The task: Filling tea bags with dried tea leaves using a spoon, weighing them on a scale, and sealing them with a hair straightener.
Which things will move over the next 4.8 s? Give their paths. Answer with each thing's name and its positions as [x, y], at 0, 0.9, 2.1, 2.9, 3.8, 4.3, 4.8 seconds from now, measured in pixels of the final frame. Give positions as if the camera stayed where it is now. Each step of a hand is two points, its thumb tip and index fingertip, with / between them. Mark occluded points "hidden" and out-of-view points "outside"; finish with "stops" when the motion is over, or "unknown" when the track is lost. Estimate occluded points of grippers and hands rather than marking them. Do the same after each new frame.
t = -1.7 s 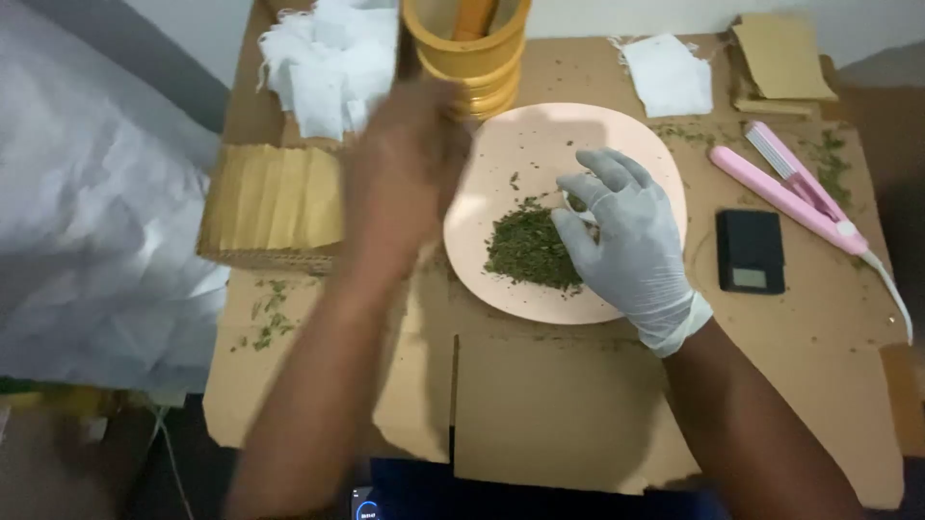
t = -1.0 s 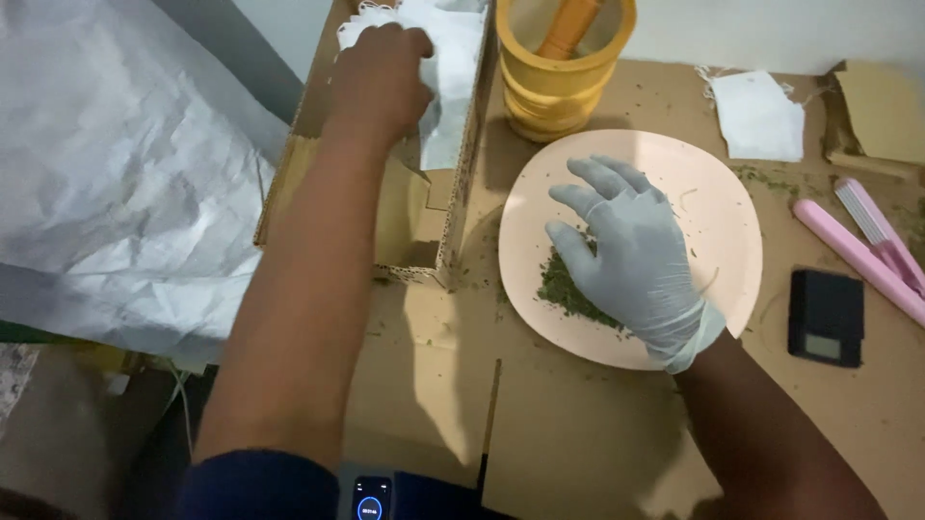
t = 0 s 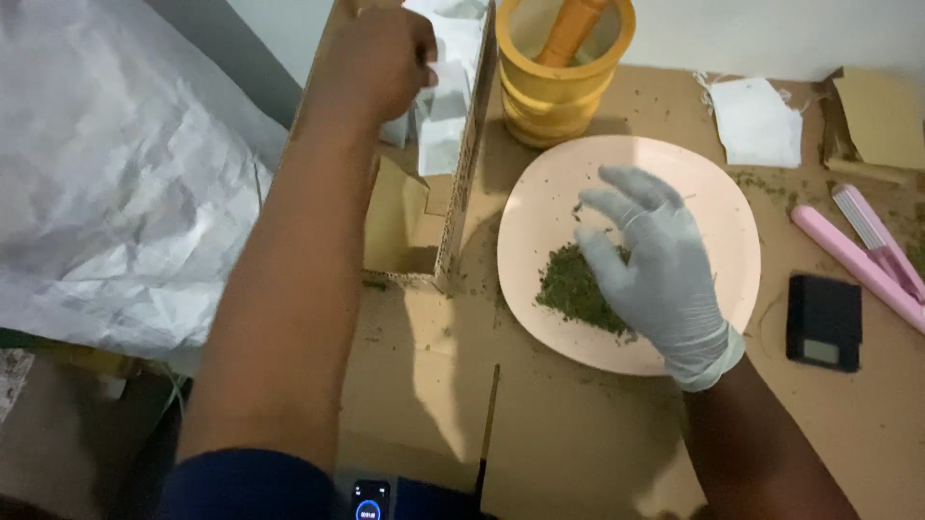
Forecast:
white drawstring tea bag: hidden [581, 217] [583, 234] [594, 257] [589, 213] [591, 215] [591, 222]
white plastic spoon: hidden hidden hidden hidden [686, 279] [672, 269] [662, 264]
left hand: [427, 72]/[422, 70] [587, 197]/[592, 180] [605, 251]/[588, 198] [594, 264]/[631, 228] [577, 229]/[573, 203] [572, 221]/[569, 213] [569, 216]/[572, 218]
right hand: [587, 225]/[587, 197] [630, 219]/[647, 160] [613, 236]/[618, 226] [613, 252]/[607, 249] [715, 242]/[716, 222] [688, 297]/[691, 288] [682, 285]/[685, 277]

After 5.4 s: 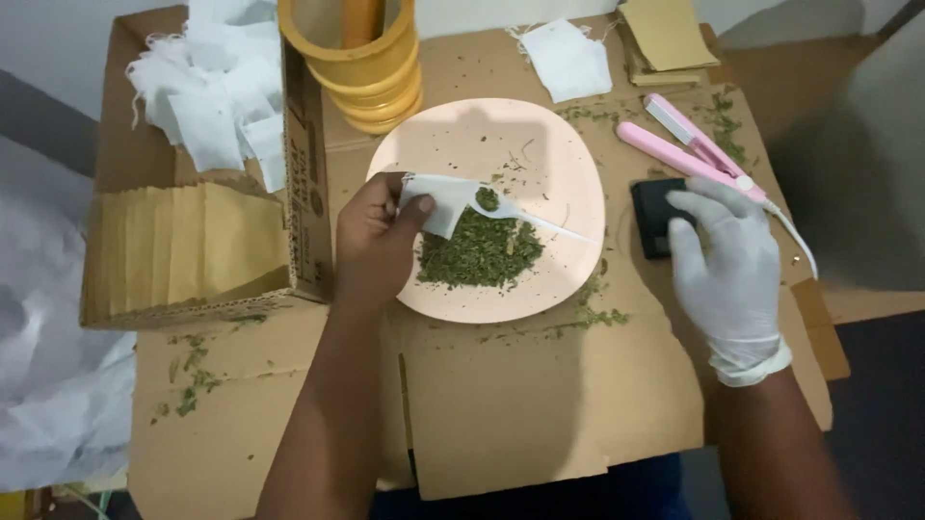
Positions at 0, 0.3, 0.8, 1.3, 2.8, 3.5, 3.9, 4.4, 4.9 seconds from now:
white drawstring tea bag: [439, 204] [451, 209] [447, 210] [460, 214] [478, 200] [507, 206] [499, 216] [512, 209] [501, 209]
left hand: [425, 199]/[427, 184] [432, 204]/[435, 197] [436, 207]/[432, 202] [446, 215]/[441, 211] [494, 237]/[480, 195] [490, 237]/[477, 214] [459, 215]/[461, 201] [455, 203]/[478, 211] [484, 219]/[479, 220]
right hand: [682, 218]/[676, 195] [719, 248]/[708, 227] [720, 251]/[696, 234] [670, 235]/[683, 198] [507, 220]/[512, 192] [537, 225]/[543, 187] [532, 235]/[538, 195] [533, 227]/[542, 189] [522, 232]/[534, 193]

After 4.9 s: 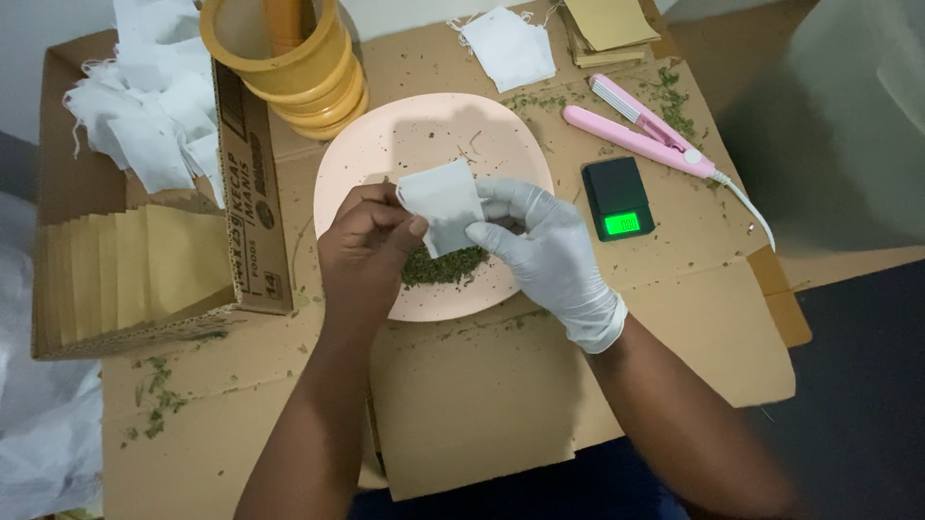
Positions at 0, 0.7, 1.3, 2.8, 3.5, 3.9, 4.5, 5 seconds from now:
white drawstring tea bag: [442, 207] [437, 211] [625, 164] [613, 172] [613, 172] [613, 172] [613, 172] [605, 175]
pink hair straightener: [642, 131] [642, 131] [642, 131] [655, 113] [597, 128] stops
left hand: [419, 218]/[415, 220] [448, 252]/[357, 148] [392, 206]/[375, 169] [399, 208]/[379, 170] [392, 206]/[371, 171] stops
right hand: [460, 228]/[469, 187] [457, 235]/[463, 191] [647, 186]/[646, 148] [678, 144]/[676, 120] [704, 140]/[700, 113] [698, 136]/[700, 113] [702, 139]/[704, 112] [615, 144]/[586, 123]

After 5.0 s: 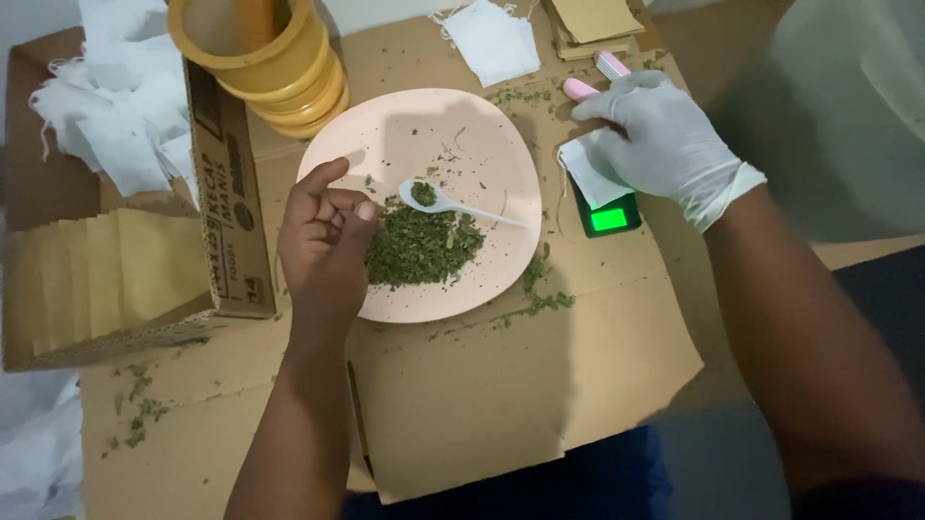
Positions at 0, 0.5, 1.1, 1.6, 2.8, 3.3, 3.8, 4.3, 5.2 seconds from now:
white drawstring tea bag: [594, 169] [602, 173] [426, 205] [331, 195] [342, 199] [368, 202] [372, 213] [382, 183] [387, 187]
white plastic spoon: [458, 207] [458, 207] [458, 207] [458, 207] [394, 147] [385, 161] [394, 189] [415, 157] [410, 173]
left hand: [368, 204]/[347, 167] [358, 202]/[337, 163] [397, 235]/[362, 168] [324, 188]/[316, 181] [319, 202]/[320, 212] [348, 209]/[343, 215] [352, 210]/[352, 173] [356, 216]/[320, 160] [349, 210]/[335, 180]
right hand: [603, 137]/[573, 116] [611, 122]/[576, 123] [440, 166]/[401, 118] [416, 177]/[405, 154] [434, 136]/[433, 122] [420, 149]/[430, 145] [431, 163]/[430, 184] [441, 150]/[456, 148] [432, 166]/[438, 170]

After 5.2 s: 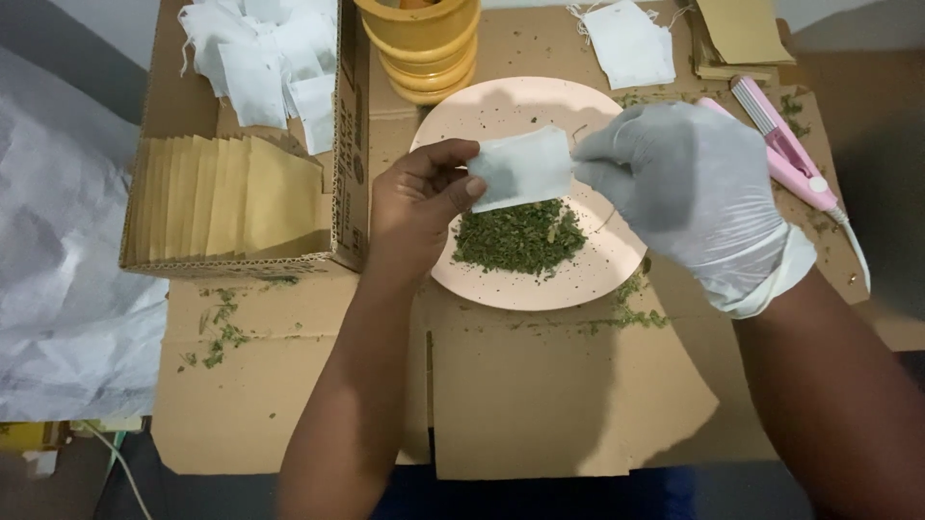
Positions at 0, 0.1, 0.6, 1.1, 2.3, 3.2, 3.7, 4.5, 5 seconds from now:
white drawstring tea bag: [519, 169] [519, 169] [518, 166] [519, 164] [522, 168] [523, 166] [510, 163] [475, 129] [458, 130]
white plastic spoon: [572, 159] [573, 161] [573, 159] [577, 159] [571, 163] [572, 163] [596, 151] [629, 153] [554, 196]
left hand: [481, 184]/[472, 152] [481, 186]/[472, 151] [479, 179]/[467, 147] [480, 182]/[468, 147] [487, 186]/[485, 146] [488, 188]/[484, 144] [475, 181]/[470, 139] [451, 169]/[425, 107] [464, 176]/[429, 112]
right hand: [580, 157]/[585, 162] [581, 162]/[583, 174] [576, 162]/[580, 153] [583, 165]/[586, 156] [577, 169]/[573, 159] [577, 176]/[574, 154] [608, 154]/[608, 140] [638, 157]/[642, 141] [566, 196]/[566, 190]

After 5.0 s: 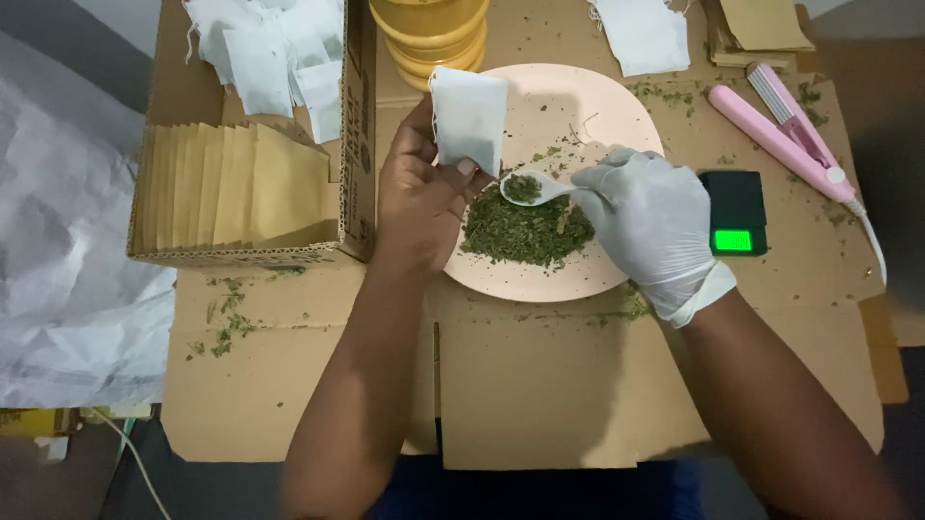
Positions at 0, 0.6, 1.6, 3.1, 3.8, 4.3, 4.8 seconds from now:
white drawstring tea bag: [468, 120] [502, 148] [536, 147] [514, 158] [523, 154] [519, 156] [513, 152]
white plastic spoon: [565, 188] [539, 192] hidden hidden hidden hidden hidden
left hand: [474, 167]/[439, 101] [514, 185]/[504, 130] [465, 148]/[482, 135] [503, 173]/[470, 114] [498, 163]/[481, 121] [515, 175]/[495, 129] [512, 171]/[488, 132]
right hand: [577, 188]/[577, 181] [547, 147]/[535, 134] [567, 156]/[565, 150] [545, 172]/[542, 158] [550, 172]/[550, 154] [548, 174]/[547, 159] [523, 189]/[537, 139]

